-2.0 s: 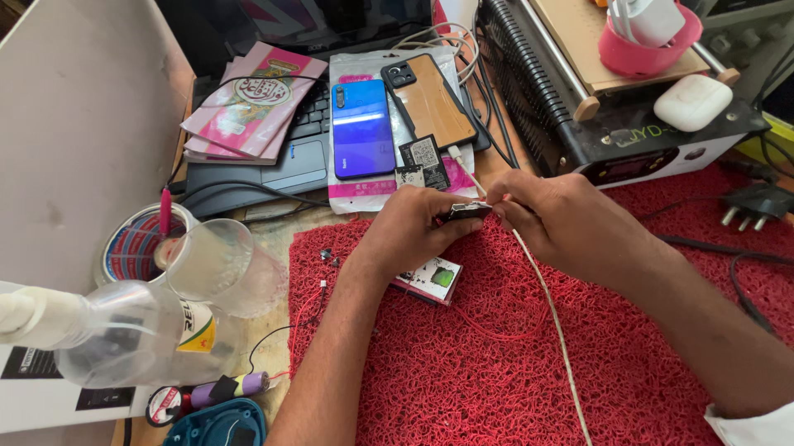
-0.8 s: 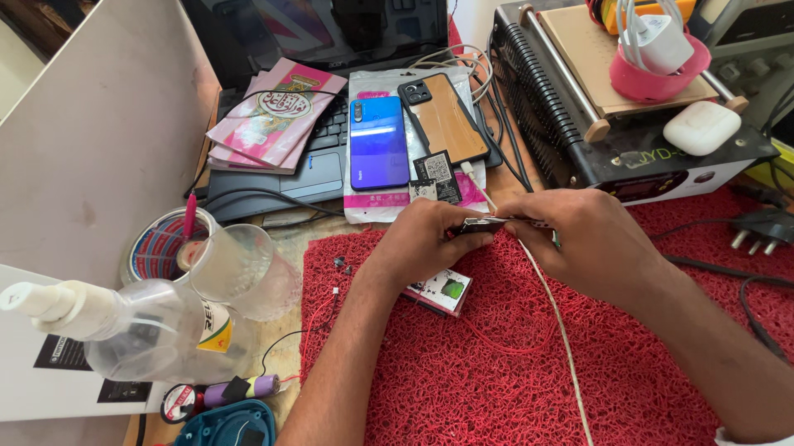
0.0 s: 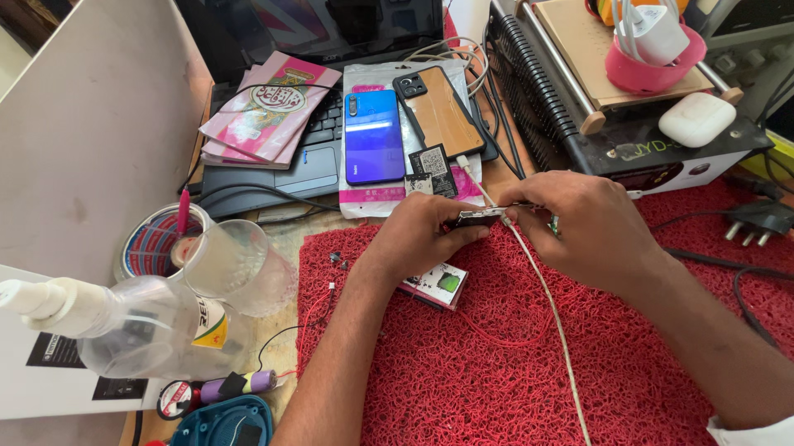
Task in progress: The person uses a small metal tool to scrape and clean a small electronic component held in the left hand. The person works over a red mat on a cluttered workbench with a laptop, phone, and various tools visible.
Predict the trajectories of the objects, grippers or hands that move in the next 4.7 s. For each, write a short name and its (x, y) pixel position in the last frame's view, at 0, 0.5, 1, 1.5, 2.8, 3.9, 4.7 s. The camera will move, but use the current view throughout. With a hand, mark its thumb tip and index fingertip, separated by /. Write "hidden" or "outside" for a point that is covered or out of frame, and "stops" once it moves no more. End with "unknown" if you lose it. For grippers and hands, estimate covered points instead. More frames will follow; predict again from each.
thin metal scraping tool: (521, 207) (521, 210) (520, 211) (502, 212) (527, 209) (500, 211) (524, 209)

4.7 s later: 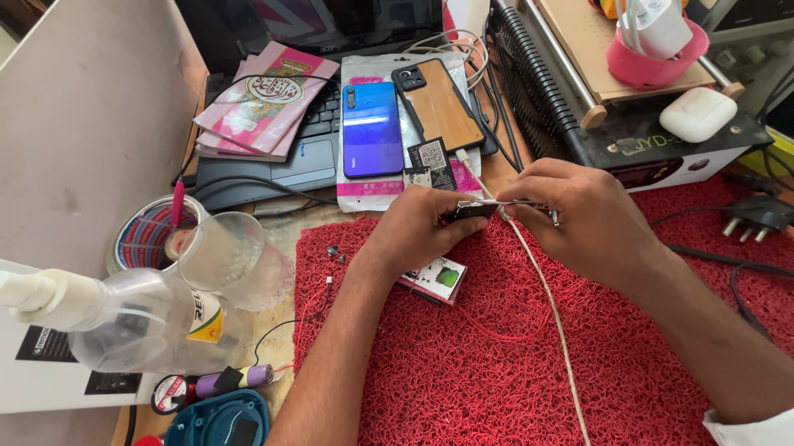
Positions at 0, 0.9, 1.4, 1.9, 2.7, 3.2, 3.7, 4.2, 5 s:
thin metal scraping tool: (522, 203) (501, 203) (515, 202) (525, 204) (528, 199) (506, 202) (501, 206) (492, 211) (537, 204)

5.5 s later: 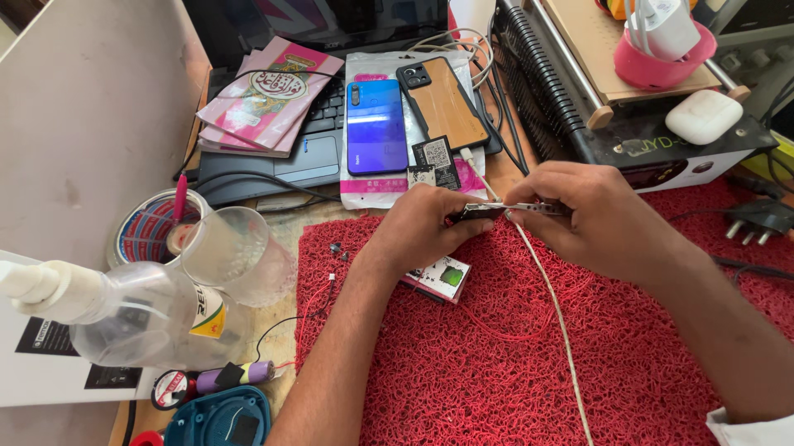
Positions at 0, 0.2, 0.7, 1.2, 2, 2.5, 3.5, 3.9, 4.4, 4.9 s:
thin metal scraping tool: (533, 207) (533, 207) (524, 214) (530, 201) (506, 201) (526, 217) (504, 206) (529, 218) (501, 204) (518, 198)

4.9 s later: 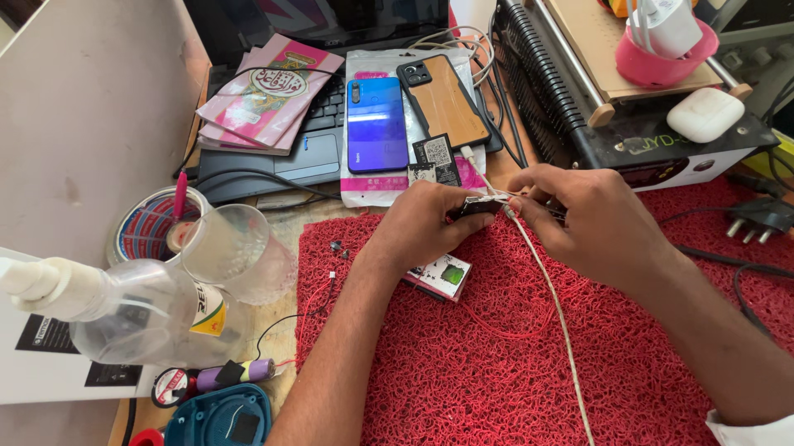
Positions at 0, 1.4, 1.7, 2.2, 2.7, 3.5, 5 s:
thin metal scraping tool: (519, 195) (530, 208) (522, 209) (528, 211) stops
right hand: (516, 205)/(516, 189) (505, 218)/(506, 198) (504, 215)/(502, 199) (500, 216)/(497, 200) (498, 216)/(494, 199) (500, 207)/(496, 191) (516, 219)/(501, 198)

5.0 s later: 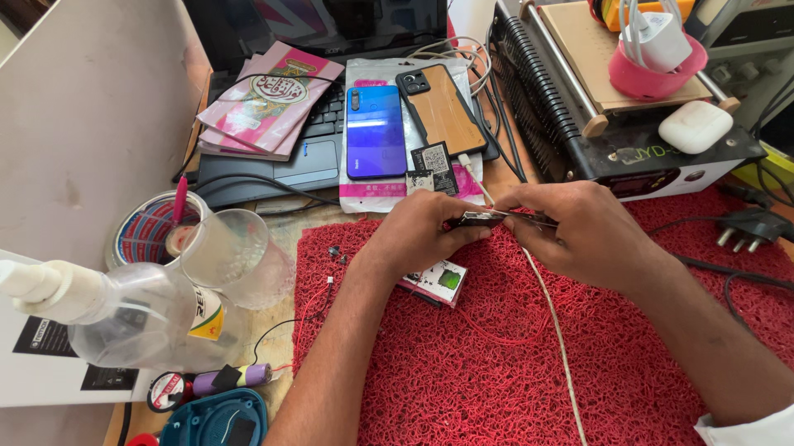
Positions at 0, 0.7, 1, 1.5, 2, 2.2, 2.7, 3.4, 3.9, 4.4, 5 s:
thin metal scraping tool: (527, 218) (514, 219) (514, 221) (505, 218) (515, 215) (516, 215) (523, 221) (518, 212) (524, 215) stops
right hand: (514, 227)/(499, 206) (504, 229)/(496, 211) (501, 227)/(493, 208) (501, 223)/(491, 207) (499, 221)/(494, 204) (498, 220)/(492, 198) (503, 230)/(491, 203) (508, 220)/(496, 201) stops

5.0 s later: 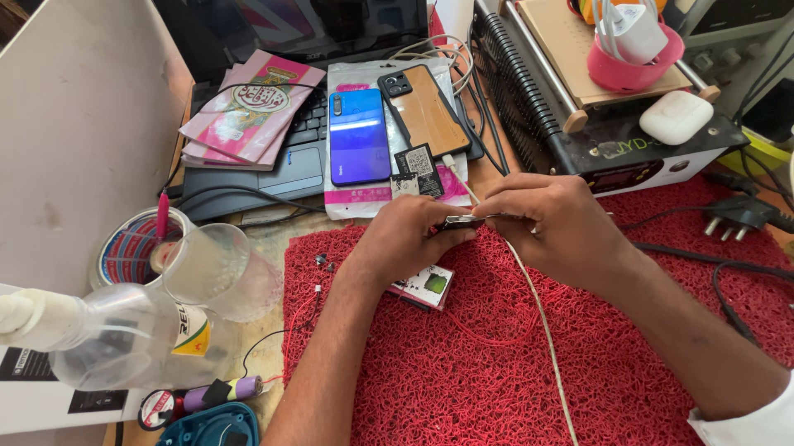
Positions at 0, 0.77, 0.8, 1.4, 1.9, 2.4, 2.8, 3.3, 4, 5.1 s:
thin metal scraping tool: (506, 217) (519, 214) (519, 214) (516, 213) (515, 213) (512, 215) (506, 217) (512, 216) (484, 211) (493, 207)

